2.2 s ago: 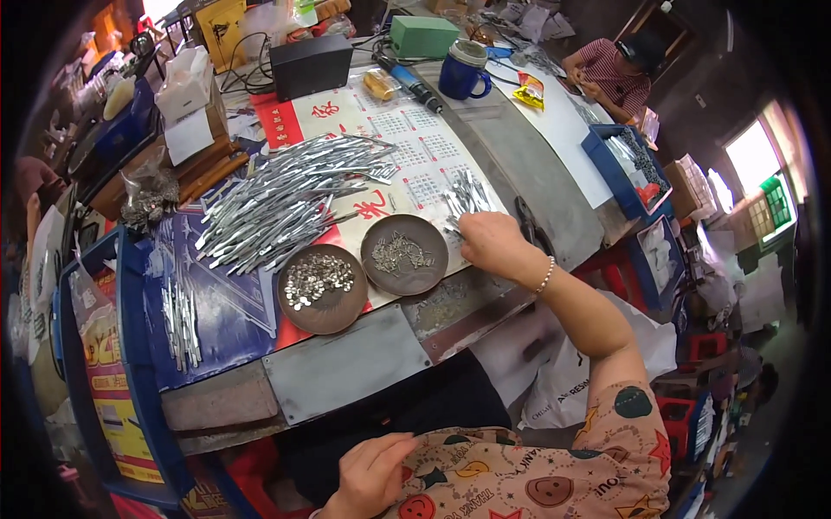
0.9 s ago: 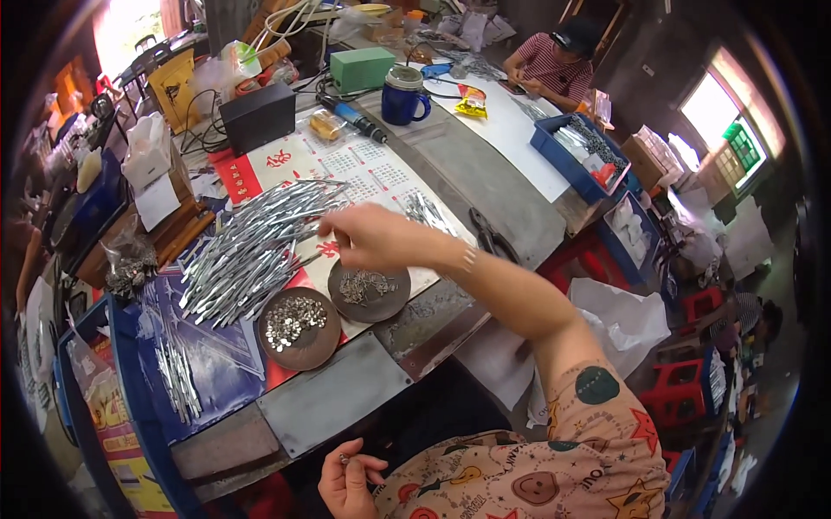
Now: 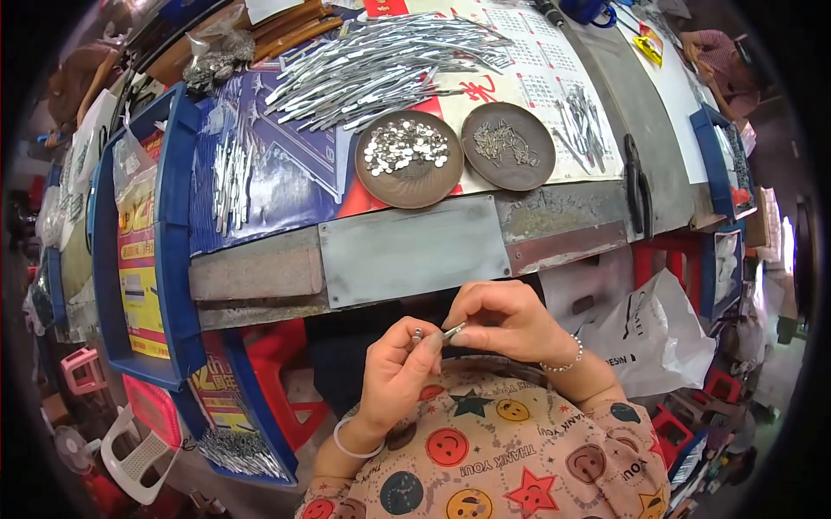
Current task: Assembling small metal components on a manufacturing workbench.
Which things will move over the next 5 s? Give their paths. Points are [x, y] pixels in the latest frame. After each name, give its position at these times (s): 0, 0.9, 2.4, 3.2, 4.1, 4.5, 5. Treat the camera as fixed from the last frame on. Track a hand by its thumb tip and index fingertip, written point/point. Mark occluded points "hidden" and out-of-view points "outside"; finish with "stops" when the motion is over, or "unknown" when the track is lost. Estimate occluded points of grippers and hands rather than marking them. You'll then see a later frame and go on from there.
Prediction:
short silver metal component: [417, 335] [431, 357] [451, 376] hidden [366, 338] [390, 336] [405, 337]
long flat silver metal strip: [453, 332] [450, 344] [457, 375] hidden [365, 327] [389, 327] [406, 329]
left hand: [435, 338]/[440, 342] [420, 356]/[428, 354] [454, 379]/[448, 375] [324, 321]/[325, 324] [367, 354]/[363, 339] [396, 357]/[387, 333] [407, 353]/[397, 335]
right hand: [458, 335]/[451, 323] [457, 348]/[455, 334] [449, 360]/[462, 363] [411, 358]/[422, 356] [396, 358]/[395, 348] [398, 349]/[398, 336] [399, 330]/[413, 335]

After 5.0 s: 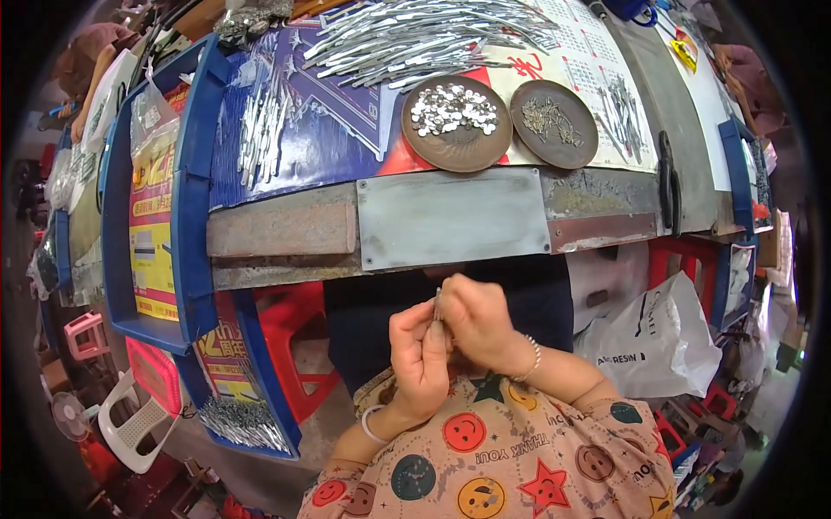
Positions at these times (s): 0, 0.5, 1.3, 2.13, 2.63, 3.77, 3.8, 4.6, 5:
short silver metal component: [438, 309] [454, 332] hidden hidden hidden hidden hidden hidden hidden
long flat silver metal strip: [439, 300] [458, 326] hidden hidden hidden hidden hidden hidden hidden
short silver metal component: hidden hidden hidden hidden [587, 267] [470, 321] [470, 321] [470, 305] [466, 325]
long flat silver metal strip: hidden hidden hidden hidden hidden [545, 43] [544, 43] [525, 183] [486, 318]
left hand: [438, 326]/[429, 306] [445, 332]/[467, 316] [236, 122]/[236, 116] [437, 328]/[446, 302] [516, 326]/[523, 274] [469, 327]/[482, 324] [471, 327]/[484, 322] [471, 311]/[469, 304] [466, 334]/[470, 325]
right hand: [432, 301]/[445, 307] [450, 300]/[465, 318] [449, 344]/[459, 329] [607, 137]/[600, 112] [604, 274]/[591, 248] [570, 66]/[567, 62] [572, 68]/[570, 64] [504, 322]/[504, 311] [499, 323]/[498, 306]

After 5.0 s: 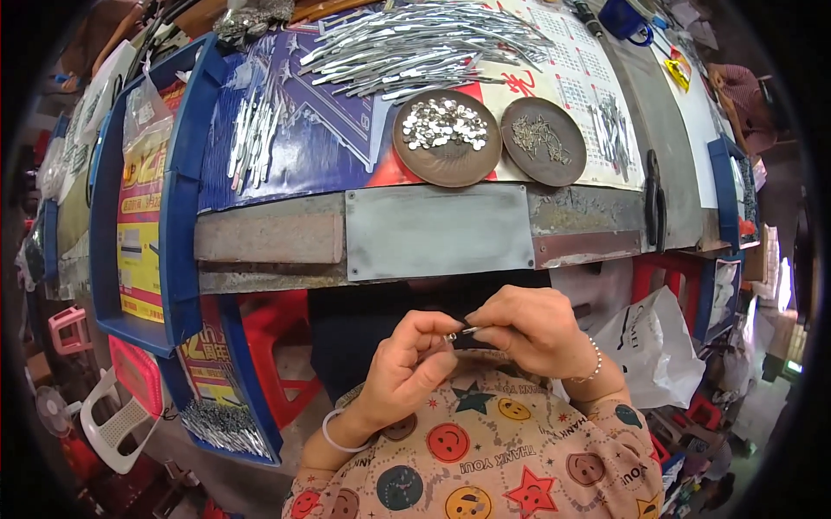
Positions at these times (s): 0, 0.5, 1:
left hand: [449, 346]/[453, 337] [439, 356]/[440, 347] [437, 354]/[440, 348]
right hand: [482, 336]/[481, 320] [475, 341]/[469, 328] [472, 344]/[466, 328]

